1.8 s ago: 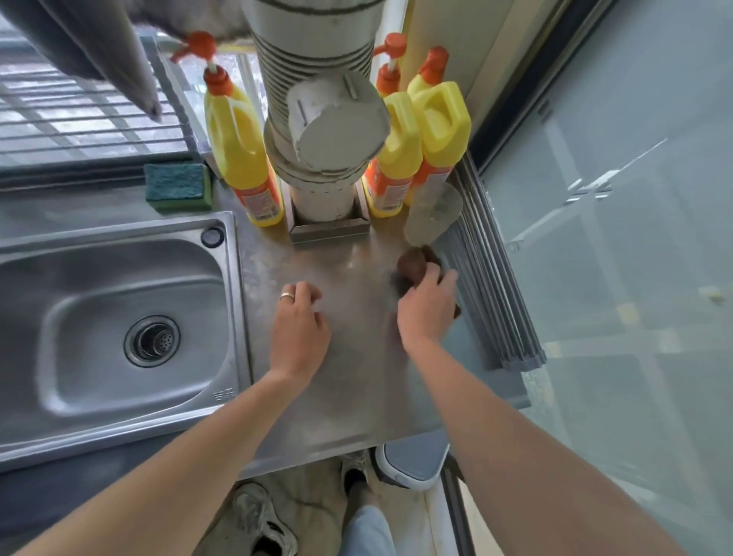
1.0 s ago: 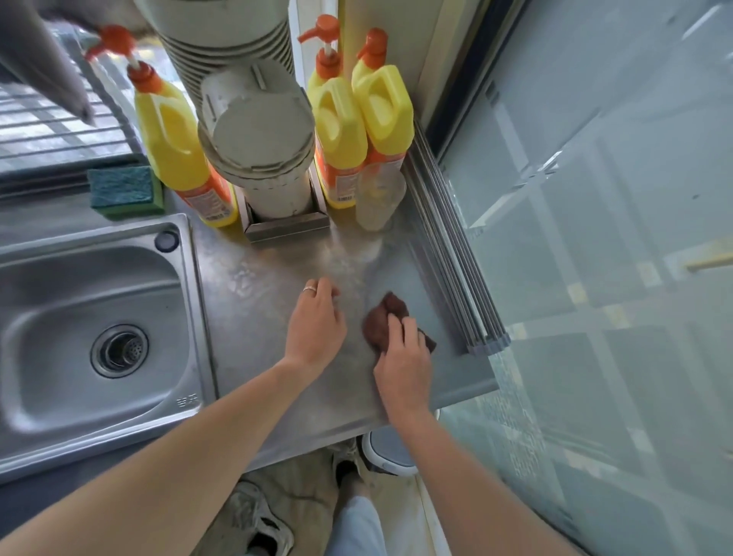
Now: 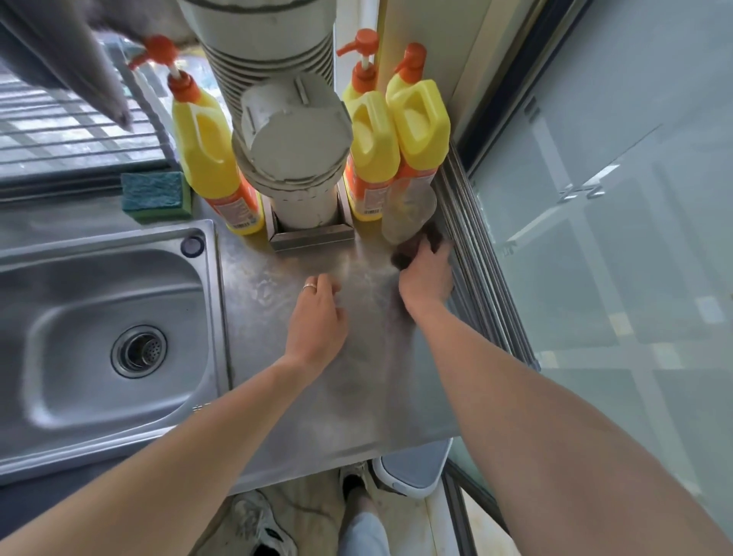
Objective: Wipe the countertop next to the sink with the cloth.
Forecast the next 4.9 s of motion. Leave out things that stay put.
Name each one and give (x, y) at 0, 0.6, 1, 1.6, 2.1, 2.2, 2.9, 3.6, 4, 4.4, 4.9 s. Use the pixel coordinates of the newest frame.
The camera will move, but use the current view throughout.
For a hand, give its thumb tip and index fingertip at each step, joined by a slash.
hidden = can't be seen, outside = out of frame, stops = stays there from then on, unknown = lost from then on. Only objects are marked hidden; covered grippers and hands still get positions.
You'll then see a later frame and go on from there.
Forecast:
brown cloth: (417, 246) (413, 265) (415, 262) (409, 260) (386, 269) (378, 279) (228, 305) (242, 272) (243, 340) (255, 409) (242, 373)
left hand: (335, 299)/(337, 287) (348, 307)/(354, 293) (350, 304)/(358, 289) (341, 307)/(347, 291) (310, 317)/(316, 297) (299, 324)/(304, 305) (202, 341)/(202, 329) (204, 339)/(211, 323) (206, 362)/(212, 352) (217, 418)/(223, 409) (200, 420)/(210, 401)
right hand: (412, 267)/(423, 237) (418, 285)/(422, 250) (419, 278)/(426, 243) (402, 281)/(423, 243) (374, 292)/(396, 251) (365, 304)/(385, 262) (241, 323)/(229, 290) (247, 298)/(237, 258) (255, 363)/(235, 327) (258, 445)/(244, 402) (250, 391)/(245, 348)

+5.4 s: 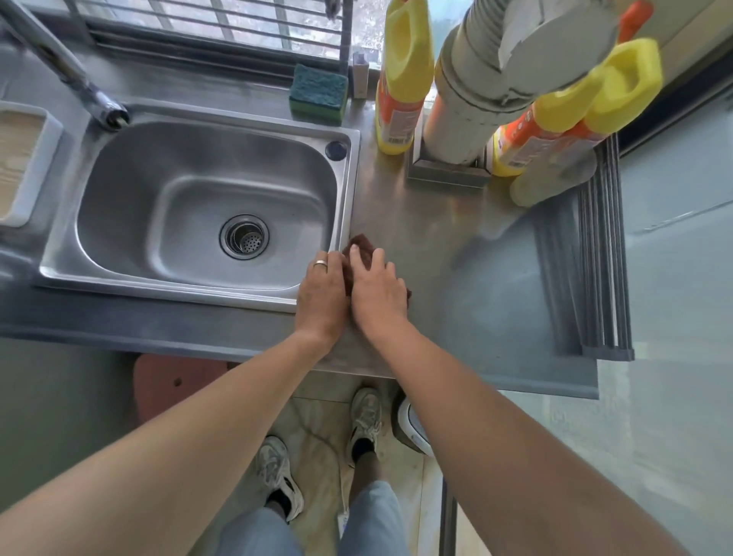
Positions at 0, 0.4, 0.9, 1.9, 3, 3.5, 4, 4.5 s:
brown cloth: (361, 259) (359, 228) (348, 324) (488, 337) (337, 353) (479, 347) (488, 343) (281, 342)
left hand: (338, 276)/(342, 268) (337, 268)/(341, 265) (323, 373)/(313, 320) (321, 381)/(320, 326) (304, 372)/(311, 315) (332, 378)/(334, 330) (334, 375)/(335, 327) (276, 366)/(266, 325)
right hand: (364, 277)/(360, 241) (368, 253)/(361, 212) (355, 356)/(352, 305) (502, 373)/(496, 319) (353, 384)/(339, 336) (498, 377)/(483, 328) (487, 373)/(495, 328) (290, 373)/(286, 343)

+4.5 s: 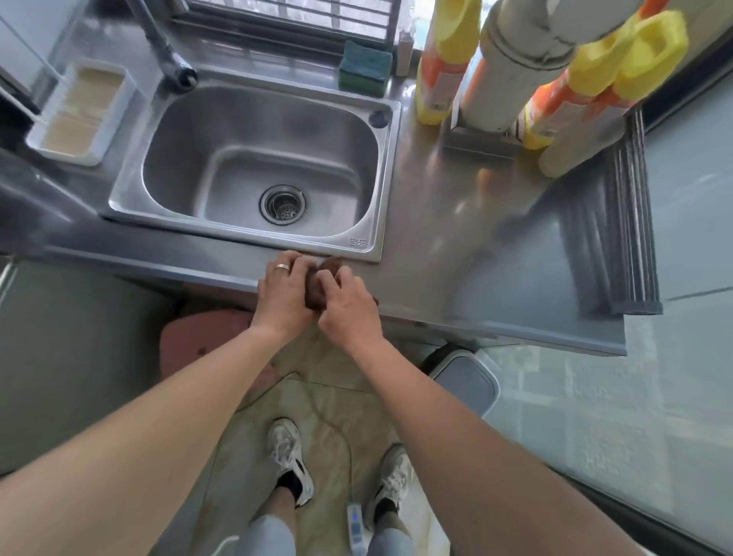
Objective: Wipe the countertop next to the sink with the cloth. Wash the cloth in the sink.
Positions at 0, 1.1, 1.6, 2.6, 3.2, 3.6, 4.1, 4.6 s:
brown cloth: (325, 281) (97, 243) (260, 163) (265, 160) (239, 157) (253, 158) (255, 169) (257, 154)
left hand: (318, 305)/(311, 266) (72, 256)/(50, 193) (164, 162)/(175, 130) (198, 86)/(183, 85) (200, 93)/(193, 99) (243, 146)/(243, 145) (228, 140)/(237, 149) (252, 157)/(252, 150)
right hand: (332, 309)/(328, 283) (90, 236)/(66, 221) (249, 156)/(261, 152) (254, 141)/(258, 147) (240, 128)/(233, 141) (260, 138)/(256, 143) (279, 137)/(274, 159) (265, 142)/(260, 141)

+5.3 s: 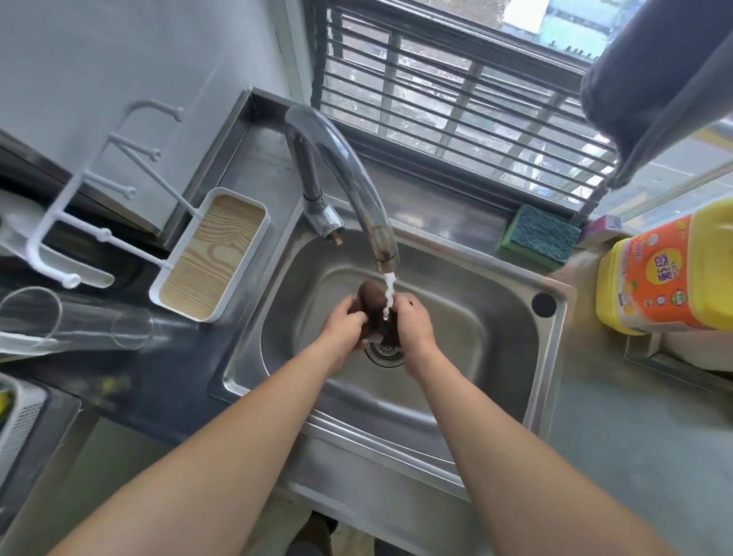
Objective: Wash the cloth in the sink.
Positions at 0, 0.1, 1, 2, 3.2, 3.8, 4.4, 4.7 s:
brown cloth: (378, 314) (376, 319) (383, 319) (381, 335) (380, 328) (380, 331) (382, 329) (378, 342)
left hand: (363, 316)/(373, 304) (368, 309)/(384, 312) (380, 315)/(379, 293) (377, 307)/(387, 312) (374, 294)/(383, 312) (372, 317)/(382, 317) (367, 292)/(379, 308) (376, 302)/(383, 319)
right hand: (393, 302)/(381, 303) (383, 292)/(379, 310) (393, 305)/(390, 304) (403, 293)/(391, 307) (389, 297)/(377, 310) (378, 297)/(380, 312) (374, 290)/(370, 324) (382, 301)/(377, 323)

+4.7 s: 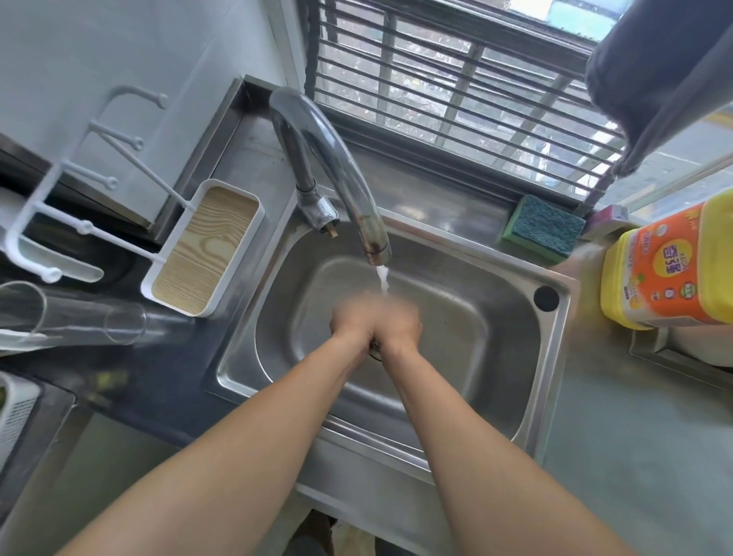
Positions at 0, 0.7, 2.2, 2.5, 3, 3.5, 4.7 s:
brown cloth: (376, 337) (385, 315) (377, 333) (375, 331) (369, 318) (369, 313) (374, 317)
left hand: (374, 296)/(381, 313) (363, 312)/(376, 295) (371, 282)/(377, 305) (377, 291)/(388, 315) (359, 300)/(378, 307) (361, 300)/(374, 304) (369, 313)/(363, 291)
right hand: (379, 295)/(374, 317) (400, 289)/(390, 287) (387, 287)/(393, 324) (389, 292)/(390, 325) (352, 294)/(375, 306) (352, 300)/(374, 284) (377, 295)/(384, 289)

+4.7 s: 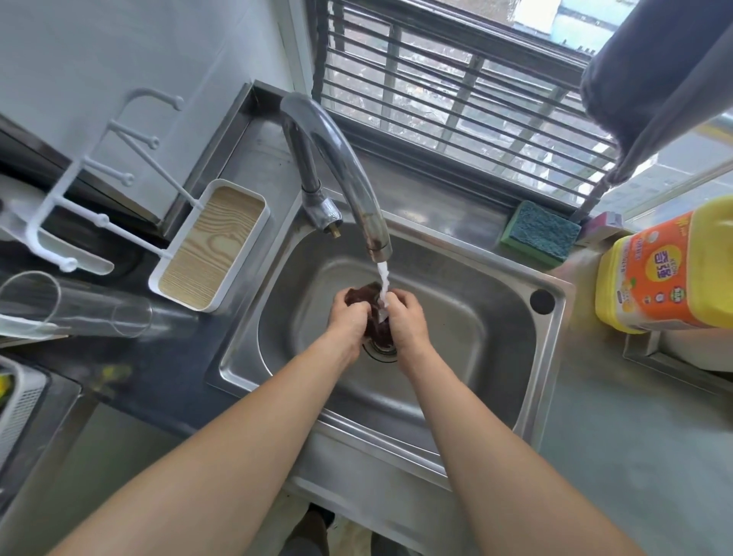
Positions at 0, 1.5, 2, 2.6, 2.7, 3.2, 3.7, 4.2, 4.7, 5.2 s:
brown cloth: (374, 316) (371, 316) (375, 325) (373, 331) (377, 333) (363, 340) (376, 325) (369, 318) (381, 328) (364, 324)
left hand: (369, 312)/(364, 291) (348, 283)/(345, 285) (377, 295)/(383, 311) (380, 293)/(389, 313) (379, 300)/(388, 318) (374, 285)/(387, 307) (372, 315)/(367, 322) (352, 270)/(384, 298) (378, 289)/(380, 304) (362, 276)/(390, 302)
right hand: (378, 295)/(385, 290) (391, 301)/(395, 298) (412, 283)/(399, 304) (391, 281)/(375, 302) (407, 282)/(382, 306) (376, 289)/(372, 300) (400, 291)/(398, 306) (356, 289)/(360, 294) (417, 292)/(401, 306) (375, 285)/(373, 299)

